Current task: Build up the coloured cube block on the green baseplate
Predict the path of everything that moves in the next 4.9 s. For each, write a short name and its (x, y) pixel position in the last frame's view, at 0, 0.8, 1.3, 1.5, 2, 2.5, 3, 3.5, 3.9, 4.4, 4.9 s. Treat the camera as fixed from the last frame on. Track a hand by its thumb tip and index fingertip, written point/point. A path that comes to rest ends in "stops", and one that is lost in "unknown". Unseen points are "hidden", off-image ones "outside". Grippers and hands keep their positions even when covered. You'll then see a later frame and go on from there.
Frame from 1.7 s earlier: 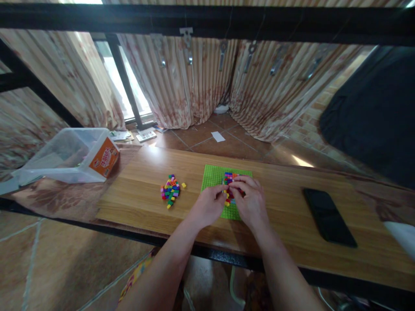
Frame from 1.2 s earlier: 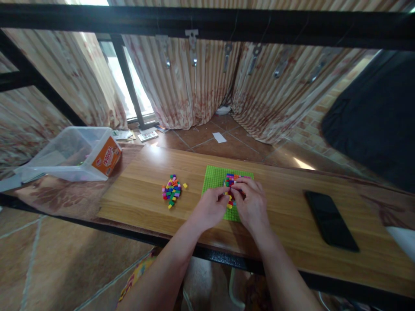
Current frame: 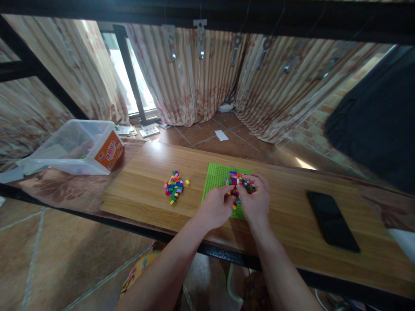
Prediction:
yellow brick: hidden (225, 181) (229, 182) (227, 182) (228, 191) (230, 193) (231, 194) (231, 195) (221, 181) (221, 177) (219, 183)
left hand: (233, 199)/(243, 191) (228, 188)/(232, 178) (233, 190)/(236, 178) (231, 190)/(234, 180) (226, 199)/(236, 193) (229, 202)/(239, 194) (229, 202)/(239, 192) (229, 203)/(239, 196) (227, 186)/(226, 187) (228, 179)/(224, 180) (222, 186)/(222, 184)
right hand: (241, 184)/(242, 178) (236, 183)/(232, 183) unknown

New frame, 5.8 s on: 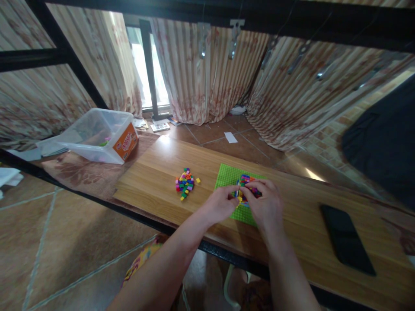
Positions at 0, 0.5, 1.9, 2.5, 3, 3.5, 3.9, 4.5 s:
left hand: (238, 202)/(246, 192) (238, 203)/(246, 193) (246, 195)/(244, 192) (236, 188)/(240, 194) (238, 192)/(241, 192) (241, 186)/(239, 199) (241, 185)/(240, 191) (236, 187)/(239, 194)
right hand: (243, 185)/(244, 188) (248, 186)/(246, 186) (261, 189)/(256, 187) (250, 192)/(247, 192) (253, 190)/(252, 191) (251, 186)/(260, 181) (249, 186)/(260, 181) (252, 185)/(260, 178)

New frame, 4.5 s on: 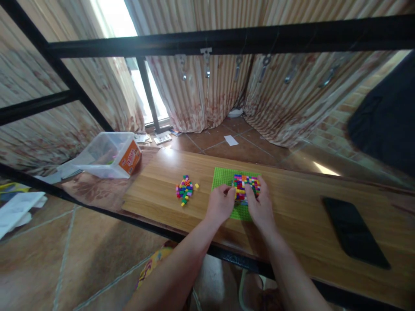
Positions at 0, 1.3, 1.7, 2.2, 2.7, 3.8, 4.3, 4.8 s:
small yellow brick: (196, 187) (243, 189) (252, 193) (262, 195) hidden hidden hidden hidden
left hand: (232, 188)/(236, 195) (248, 191)/(242, 179) (255, 193)/(250, 182) (256, 209)/(260, 203) (257, 213)/(263, 200) (255, 208)/(263, 201) (231, 194)/(239, 187) (206, 191)/(213, 190)
right hand: (247, 185)/(257, 177) (253, 191)/(246, 186) (255, 194)/(250, 194) (263, 196)/(262, 199) (257, 197)/(258, 200) (253, 195)/(259, 198) (257, 186)/(254, 190) (258, 189)/(259, 191)

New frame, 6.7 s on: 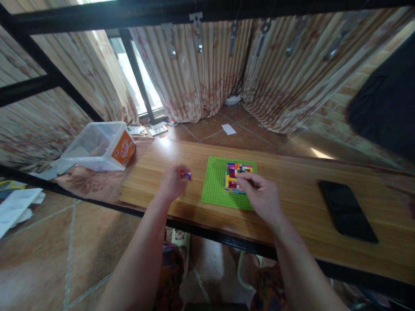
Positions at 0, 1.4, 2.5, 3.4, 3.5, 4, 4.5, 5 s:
left hand: (186, 176)/(191, 175) (217, 174)/(215, 170) (241, 179)/(238, 178) (241, 192)/(244, 189) (243, 196)/(246, 190) (248, 204)/(252, 187) (249, 205)/(252, 187) (247, 200)/(249, 186)
right hand: (238, 180)/(233, 179) (238, 176)/(233, 173) (242, 176)/(242, 172) (252, 177)/(250, 177) (248, 181)/(246, 181) (248, 184)/(246, 182) (250, 182)/(250, 179) (248, 182)/(249, 177)

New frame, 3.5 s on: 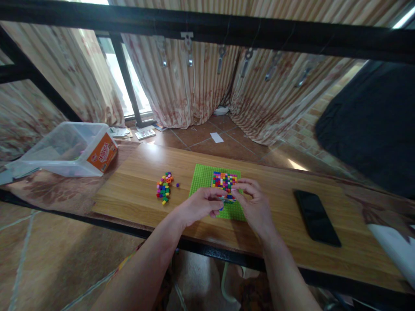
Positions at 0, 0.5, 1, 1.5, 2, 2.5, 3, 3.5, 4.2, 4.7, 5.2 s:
left hand: (228, 206)/(231, 200) (233, 214)/(237, 197) (233, 216)/(237, 197) (231, 210)/(234, 196) (228, 199)/(229, 187) (228, 196)/(228, 189) (230, 196)/(228, 191) (228, 200)/(228, 196) (234, 215)/(240, 201) (233, 215)/(242, 204) (231, 207)/(236, 198)
right hand: (233, 191)/(231, 190) (233, 194)/(231, 191) (235, 192)/(235, 189) (233, 192)/(234, 187) (227, 201)/(223, 195) (229, 200)/(224, 198) (226, 202)/(223, 199) (237, 195)/(233, 192) (236, 197)/(235, 195) stops

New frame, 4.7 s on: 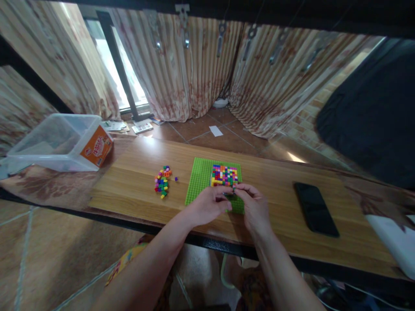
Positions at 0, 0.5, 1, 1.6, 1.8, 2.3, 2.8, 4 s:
left hand: (232, 208)/(241, 197) (231, 200)/(236, 191) (228, 192)/(230, 182) (226, 185)/(227, 182) (222, 182)/(226, 185) (223, 194)/(232, 194) (224, 197)/(235, 193) (182, 182)/(184, 184)
right hand: (235, 189)/(238, 188) (234, 188)/(236, 188) (235, 190)/(231, 187) (224, 194)/(222, 191) (228, 191)/(226, 190) (229, 189)/(230, 191) (239, 185)/(238, 188) (232, 184)/(236, 184)

